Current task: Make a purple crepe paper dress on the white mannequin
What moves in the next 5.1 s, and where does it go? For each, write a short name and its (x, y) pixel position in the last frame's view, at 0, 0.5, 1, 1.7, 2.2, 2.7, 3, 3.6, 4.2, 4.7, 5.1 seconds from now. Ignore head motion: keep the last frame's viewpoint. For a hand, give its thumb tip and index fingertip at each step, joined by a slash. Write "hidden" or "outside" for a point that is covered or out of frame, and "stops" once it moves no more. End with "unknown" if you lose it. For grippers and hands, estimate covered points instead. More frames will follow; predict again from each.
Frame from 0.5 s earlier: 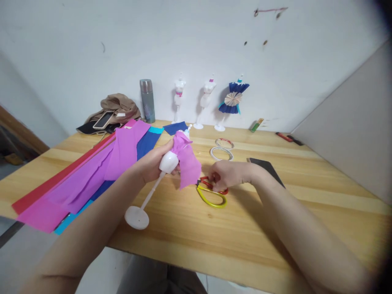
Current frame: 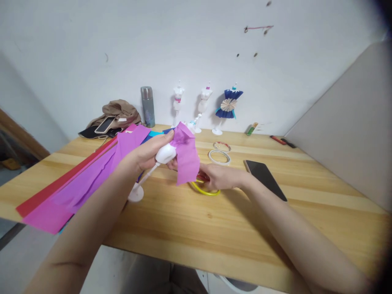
white miniature mannequin on a stand: (165, 154) (161, 145) (164, 145) (171, 149) (170, 150) (170, 151) stops
purple crepe paper bodice: (186, 152) (183, 151) (188, 149) (193, 155) (192, 158) (193, 160) (193, 160) (192, 161) (190, 159) stops
red and yellow handled scissors: (200, 184) (221, 161) (222, 167) (228, 166) (227, 167) (228, 167) (229, 167) (229, 168) (226, 169) (224, 169) (222, 168)
left hand: (175, 134)/(186, 149) (172, 125)/(177, 135) (183, 128)/(182, 147) (192, 133)/(187, 150) (195, 136)/(181, 153) (196, 142)/(183, 154) (196, 142)/(183, 156) (197, 144)/(182, 157) (197, 147)/(182, 158) (195, 143)/(184, 155) (196, 140)/(186, 154)
right hand: (204, 186)/(200, 182) (220, 172)/(210, 162) (225, 178)/(213, 172) (234, 185)/(216, 171) (232, 184)/(220, 174) (232, 181)/(223, 176) (232, 183)/(224, 176) (233, 180)/(220, 176) (232, 181)/(227, 177) (225, 181)/(228, 177) (225, 182)/(222, 177)

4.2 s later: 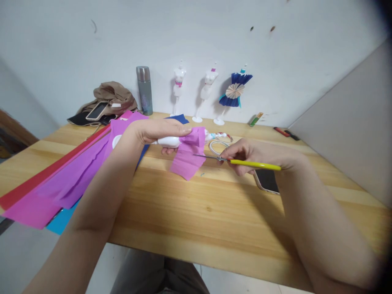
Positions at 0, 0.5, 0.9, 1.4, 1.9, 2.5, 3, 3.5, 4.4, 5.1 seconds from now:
left hand: (200, 135)/(182, 148) (199, 131)/(184, 145) (198, 127)/(186, 144) (201, 129)/(187, 147) (203, 131)/(187, 148) (203, 133)/(186, 148) (198, 129)/(187, 144) (198, 132)/(189, 145) (200, 130)/(190, 147) (201, 131)/(190, 150)
right hand: (236, 174)/(230, 170) (229, 174)/(232, 169) (230, 176)/(225, 169) (229, 174)/(225, 168) (231, 175)/(228, 169) (230, 177)/(232, 169) (227, 174)/(229, 170) (230, 173)/(226, 170) (227, 171)/(228, 168) (231, 172)/(233, 166)

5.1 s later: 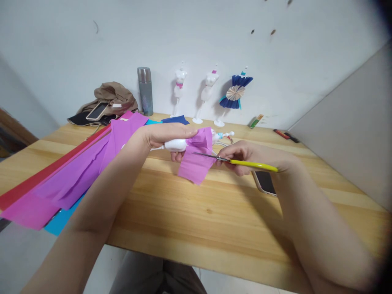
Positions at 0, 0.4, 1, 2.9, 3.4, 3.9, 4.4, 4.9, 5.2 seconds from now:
white miniature mannequin on a stand: (176, 145) (176, 146) (178, 146) (178, 149) (178, 147) (178, 148) (178, 148) (176, 134) (174, 133)
purple crepe paper bodice: (199, 149) (199, 148) (201, 149) (201, 150) (201, 149) (201, 148) (201, 146) (199, 122) (197, 118)
red and yellow handled scissors: (231, 162) (231, 162) (227, 163) (225, 163) (224, 163) (224, 163) (225, 165) (203, 179) (201, 177)
left hand: (202, 133)/(191, 151) (207, 134)/(191, 151) (204, 133)/(194, 153) (203, 139)/(206, 148) (205, 136)/(203, 152) unknown
right hand: (232, 174)/(234, 168) (231, 177)/(235, 170) (230, 176)/(227, 172) (226, 177)/(232, 171) (225, 176)/(230, 171) (222, 177)/(229, 172) (223, 181)/(223, 174) (209, 183)/(191, 171) (202, 153)/(205, 157)

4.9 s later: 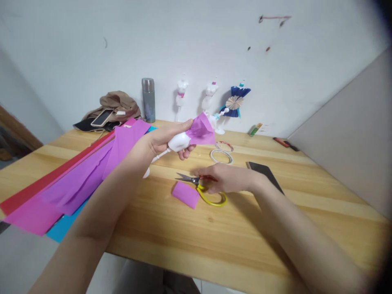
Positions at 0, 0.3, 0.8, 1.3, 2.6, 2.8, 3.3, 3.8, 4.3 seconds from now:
white miniature mannequin on a stand: (179, 142) (177, 142) (176, 146) (168, 155) (176, 163) stops
purple crepe paper bodice: (201, 131) (199, 128) (200, 132) (175, 138) (186, 139) stops
red and yellow handled scissors: (204, 186) (202, 184) (201, 185) (201, 177) (231, 149) stops
left hand: (197, 120)/(197, 140) (191, 114)/(202, 137) (194, 118)/(196, 140) (168, 137)/(180, 145) (178, 137)/(197, 151) stops
right hand: (210, 191)/(192, 178) (203, 161)/(206, 164) (216, 194)/(199, 180) (210, 185)/(203, 177) (212, 153)/(219, 144) (213, 152)/(219, 143) (214, 150)/(221, 141) (214, 150)/(221, 143) (217, 147)/(224, 144)

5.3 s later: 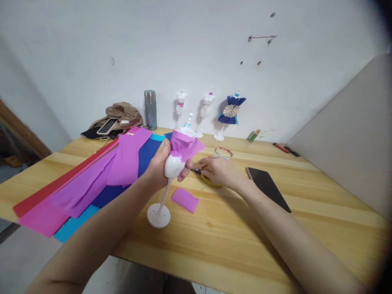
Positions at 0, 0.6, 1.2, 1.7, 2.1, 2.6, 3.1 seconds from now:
white miniature mannequin on a stand: (174, 167) (183, 173) (184, 175) (184, 176) (185, 177) (187, 178) (188, 181)
purple crepe paper bodice: (185, 146) (197, 152) (198, 154) (197, 153) (198, 154) stops
left hand: (169, 134)/(190, 157) (178, 143)/(194, 172) (178, 141)/(193, 182) (174, 139)/(194, 183) (179, 140)/(196, 183) (185, 145)/(198, 183) (186, 147)/(199, 184)
right hand: (203, 170)/(199, 167) (198, 163)/(200, 170) (205, 164)/(212, 171) (203, 163)/(208, 171) (200, 164)/(205, 172) (197, 163)/(204, 171) (198, 165)/(211, 177)

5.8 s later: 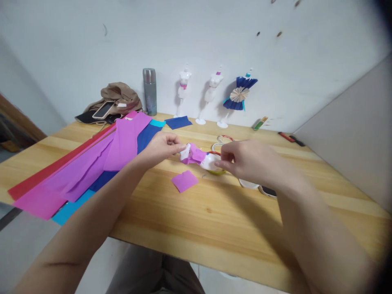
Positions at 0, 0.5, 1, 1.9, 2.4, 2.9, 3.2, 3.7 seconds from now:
white miniature mannequin on a stand: (210, 163) (208, 167) (208, 169) (207, 178) (186, 170) (173, 171) stops
purple crepe paper bodice: (195, 154) (198, 159) (198, 161) (192, 166) (170, 157) (165, 156) stops
red and yellow handled scissors: (215, 163) (215, 163) (215, 163) (215, 163) (215, 163) (215, 163) (215, 163) (207, 162)
left hand: (188, 147)/(180, 152) (192, 150)/(184, 155) (193, 151)/(183, 157) (194, 151)/(175, 154) (175, 144)/(160, 149) (169, 144)/(163, 148) (167, 147)/(163, 149) (160, 143)/(160, 142)
right hand: (217, 159)/(227, 165) (208, 149)/(202, 153) (206, 150)/(202, 156) (200, 157)/(193, 161) (204, 188)/(216, 192) (180, 195)/(193, 200) (173, 193)/(189, 201) (210, 160)/(208, 161)

